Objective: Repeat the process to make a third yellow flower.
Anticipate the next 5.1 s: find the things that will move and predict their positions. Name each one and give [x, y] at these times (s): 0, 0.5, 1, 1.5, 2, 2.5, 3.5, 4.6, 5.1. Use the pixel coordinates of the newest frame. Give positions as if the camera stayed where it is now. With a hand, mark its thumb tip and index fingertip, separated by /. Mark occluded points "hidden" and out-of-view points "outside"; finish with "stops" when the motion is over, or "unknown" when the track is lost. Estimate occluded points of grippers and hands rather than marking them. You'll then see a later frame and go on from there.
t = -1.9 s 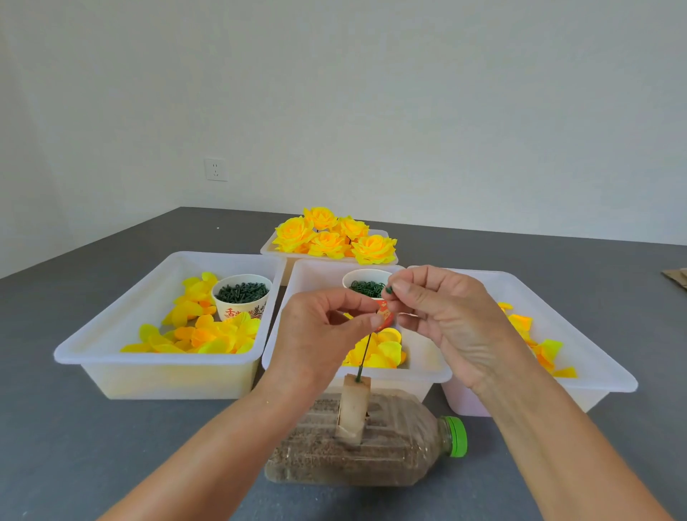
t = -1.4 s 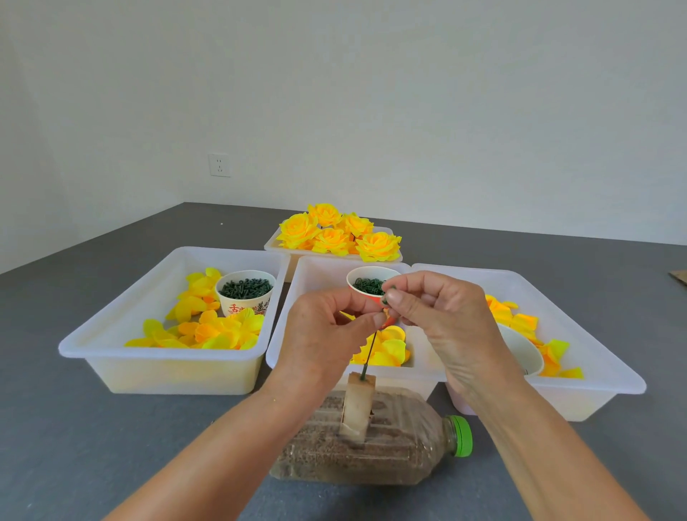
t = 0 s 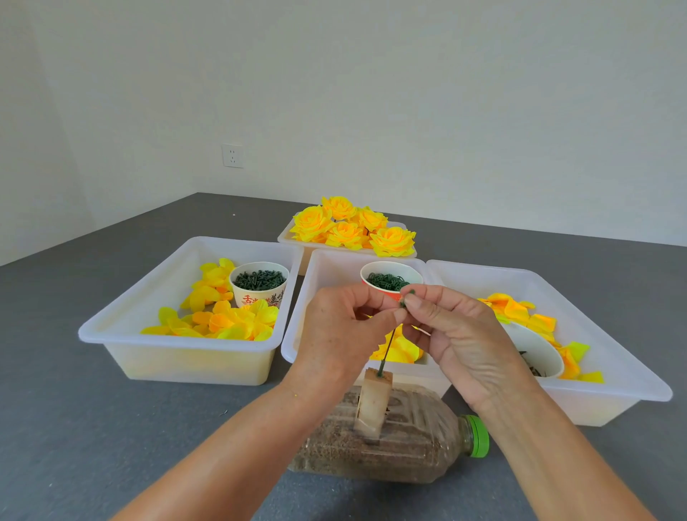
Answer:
small green plastic stem piece: [405, 303] [406, 302] [402, 303] [384, 338] [381, 360] [376, 366] [377, 364] [383, 357] [383, 357]
small yellow fabric petal layer: hidden hidden hidden hidden hidden hidden [255, 285] [405, 243] [406, 263]
left hand: [408, 308]/[408, 314] [405, 311]/[407, 317] [405, 311]/[405, 316] [373, 326]/[383, 326] [388, 337]/[385, 346] [255, 316]/[234, 304] [235, 296]/[228, 303] [388, 246]/[390, 210] [395, 256]/[407, 245]
right hand: [408, 303]/[397, 293] [409, 302]/[399, 292] [404, 300]/[397, 290] [376, 340]/[379, 336] [373, 354]/[378, 360] [373, 357]/[378, 364] [371, 358]/[374, 361] [401, 243]/[406, 243] [405, 268]/[411, 249]

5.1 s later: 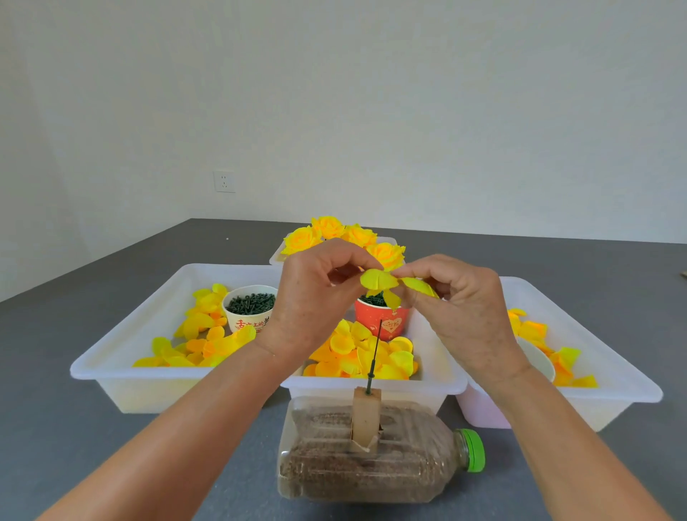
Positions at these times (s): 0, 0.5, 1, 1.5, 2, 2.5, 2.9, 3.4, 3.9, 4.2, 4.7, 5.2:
small yellow fabric petal layer: [386, 284] [380, 321] [377, 339] [374, 357] [371, 379] [370, 387] [370, 385] [367, 390] [374, 390] [375, 393] [369, 391] [369, 391]
left hand: [377, 276]/[385, 266] [361, 310]/[372, 299] [374, 336]/[376, 324] [359, 348]/[368, 339] [353, 363]/[361, 366] [330, 377]/[359, 381] [332, 363]/[353, 359] [363, 371]/[366, 373] [378, 374]/[380, 373] [380, 377]/[378, 375] [353, 318]/[361, 316] [347, 323]/[354, 326]
right hand: [385, 288]/[389, 270] [386, 320]/[388, 302] [393, 335]/[384, 324] [389, 353]/[380, 344] [381, 372]/[375, 372] [381, 383]/[375, 379] [385, 374]/[384, 367] [365, 373]/[372, 376] [379, 370]/[379, 353] [387, 342]/[386, 331] [383, 296]/[380, 292] [375, 294]/[382, 293]

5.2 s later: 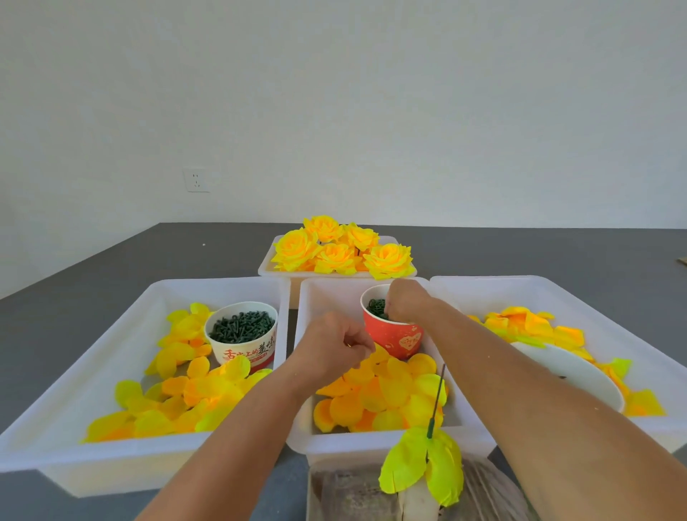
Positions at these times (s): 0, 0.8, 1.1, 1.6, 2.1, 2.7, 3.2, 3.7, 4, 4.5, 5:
green plastic cage cap: hidden hidden hidden hidden [403, 288] [435, 307] [466, 345] [451, 369] [445, 375] [444, 377] [439, 381]
left hand: [364, 346]/[373, 350] [362, 345]/[369, 345] [362, 346]/[370, 346] [365, 346]/[371, 347] [376, 315]/[384, 305] [420, 309]/[428, 301] [457, 391]/[457, 381] [467, 397]/[464, 400] [463, 407]/[446, 394] [458, 407]/[433, 378] [458, 416]/[431, 374]
right hand: [386, 304]/[392, 301] [387, 309]/[390, 305] [385, 310]/[392, 302] [386, 304]/[385, 300] [403, 286]/[400, 275] [431, 324]/[429, 294] [473, 369]/[459, 339] [455, 391]/[440, 355] [447, 399]/[438, 368] [446, 402]/[440, 376] [427, 395]/[436, 375]

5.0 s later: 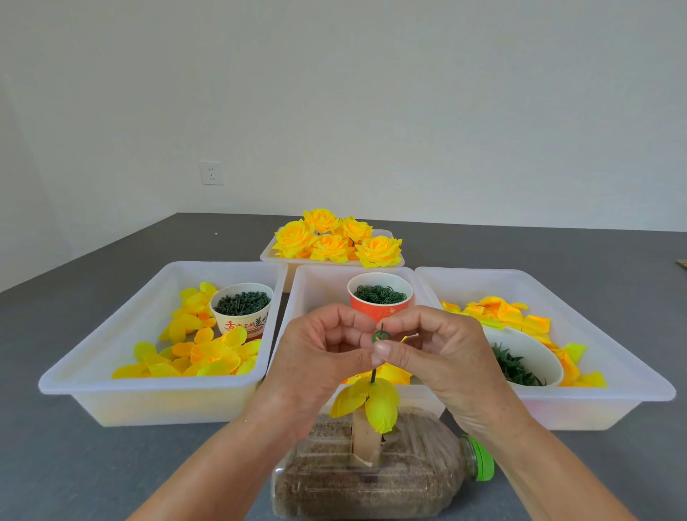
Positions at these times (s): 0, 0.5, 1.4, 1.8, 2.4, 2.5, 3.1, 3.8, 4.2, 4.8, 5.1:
small yellow fabric petal layer: [369, 399] [369, 399] [369, 399] [369, 399] [369, 399] [369, 399] [370, 408] stops
green plastic cage cap: [380, 337] [376, 359] [374, 376] [373, 378] [373, 383] stops
left hand: [388, 361]/[376, 333] [359, 353]/[364, 346] [373, 370]/[374, 364] [371, 369]/[376, 367] [367, 378]/[373, 381] [369, 376]/[376, 378] [382, 384]/[380, 382] [372, 383]/[374, 386] [369, 383]/[377, 384] [386, 389]/[379, 389] [386, 391]/[378, 390]
right hand: [372, 349]/[378, 332] [368, 372]/[370, 356] [369, 378]/[370, 370] [369, 378]/[370, 372] [368, 384]/[371, 380] [370, 382]/[372, 380] [379, 428]/[385, 389] [371, 380]/[372, 388] [374, 380]/[374, 386] [390, 369]/[391, 376] [398, 341]/[397, 345]

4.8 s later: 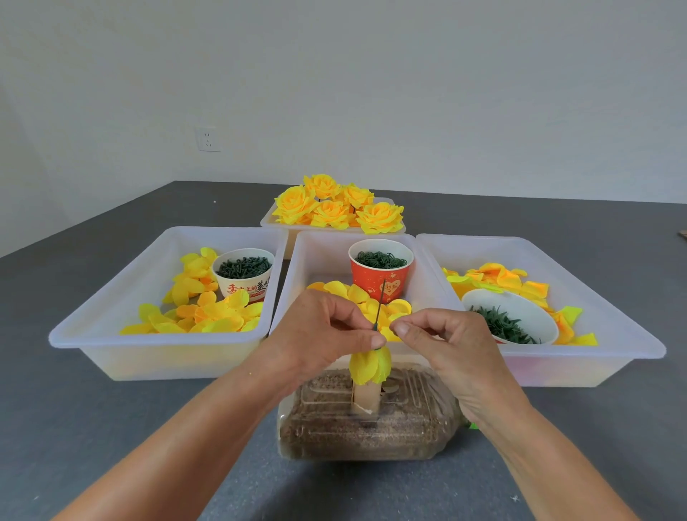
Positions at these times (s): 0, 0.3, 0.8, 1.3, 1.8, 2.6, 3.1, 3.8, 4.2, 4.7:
larger yellow fabric petal layer: hidden hidden hidden [392, 317] [383, 275] [396, 285] [410, 283] [372, 253] [392, 243] [382, 259]
left hand: [385, 343]/[380, 342] [386, 344]/[378, 343] [384, 342]/[376, 343] [382, 341]/[376, 343] [382, 341]/[376, 342] [382, 341]/[376, 341] [386, 343]/[379, 341] [355, 237]/[358, 240] [363, 266]/[361, 247] [359, 265]/[366, 241]
right hand: [390, 325]/[391, 330] [398, 300]/[397, 303] [363, 332]/[358, 307] [388, 302]/[399, 304] [387, 287]/[387, 285] [384, 282]/[394, 275] [394, 283]/[394, 272] [394, 269]/[382, 258] [407, 257]/[406, 246] [401, 265]/[396, 255]

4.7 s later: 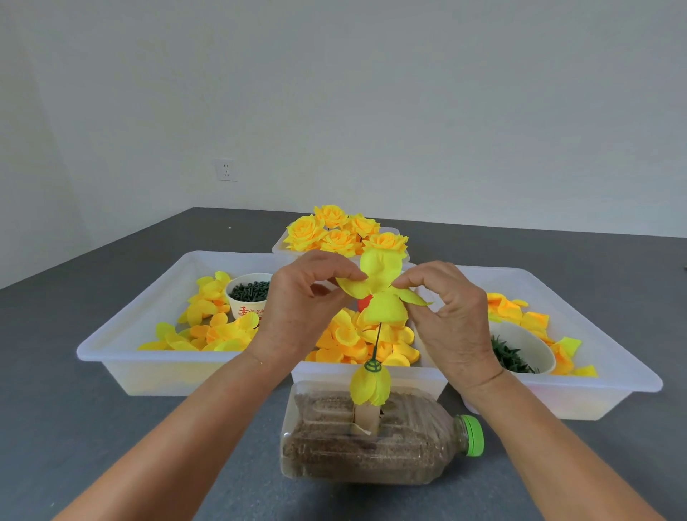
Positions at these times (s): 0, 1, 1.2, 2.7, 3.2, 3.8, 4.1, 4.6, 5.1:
larger yellow fabric petal layer: [382, 287] [386, 288] [387, 295] [379, 326] [377, 343] [376, 355] [377, 356] [373, 366] [376, 373]
left hand: [361, 291]/[367, 270] [365, 288]/[369, 278] [364, 296]/[368, 285] [360, 328]/[374, 317] [360, 342]/[369, 338] [359, 359]/[371, 351] [364, 350]/[368, 354] [355, 359]/[364, 362] [379, 349]/[377, 347]
right hand: [400, 293]/[396, 283] [383, 302]/[382, 293] [381, 309]/[380, 302] [394, 330]/[387, 324] [389, 339]/[384, 340] [388, 346]/[384, 345] [389, 344]/[386, 349] [390, 356]/[384, 360] [388, 348]/[379, 358]

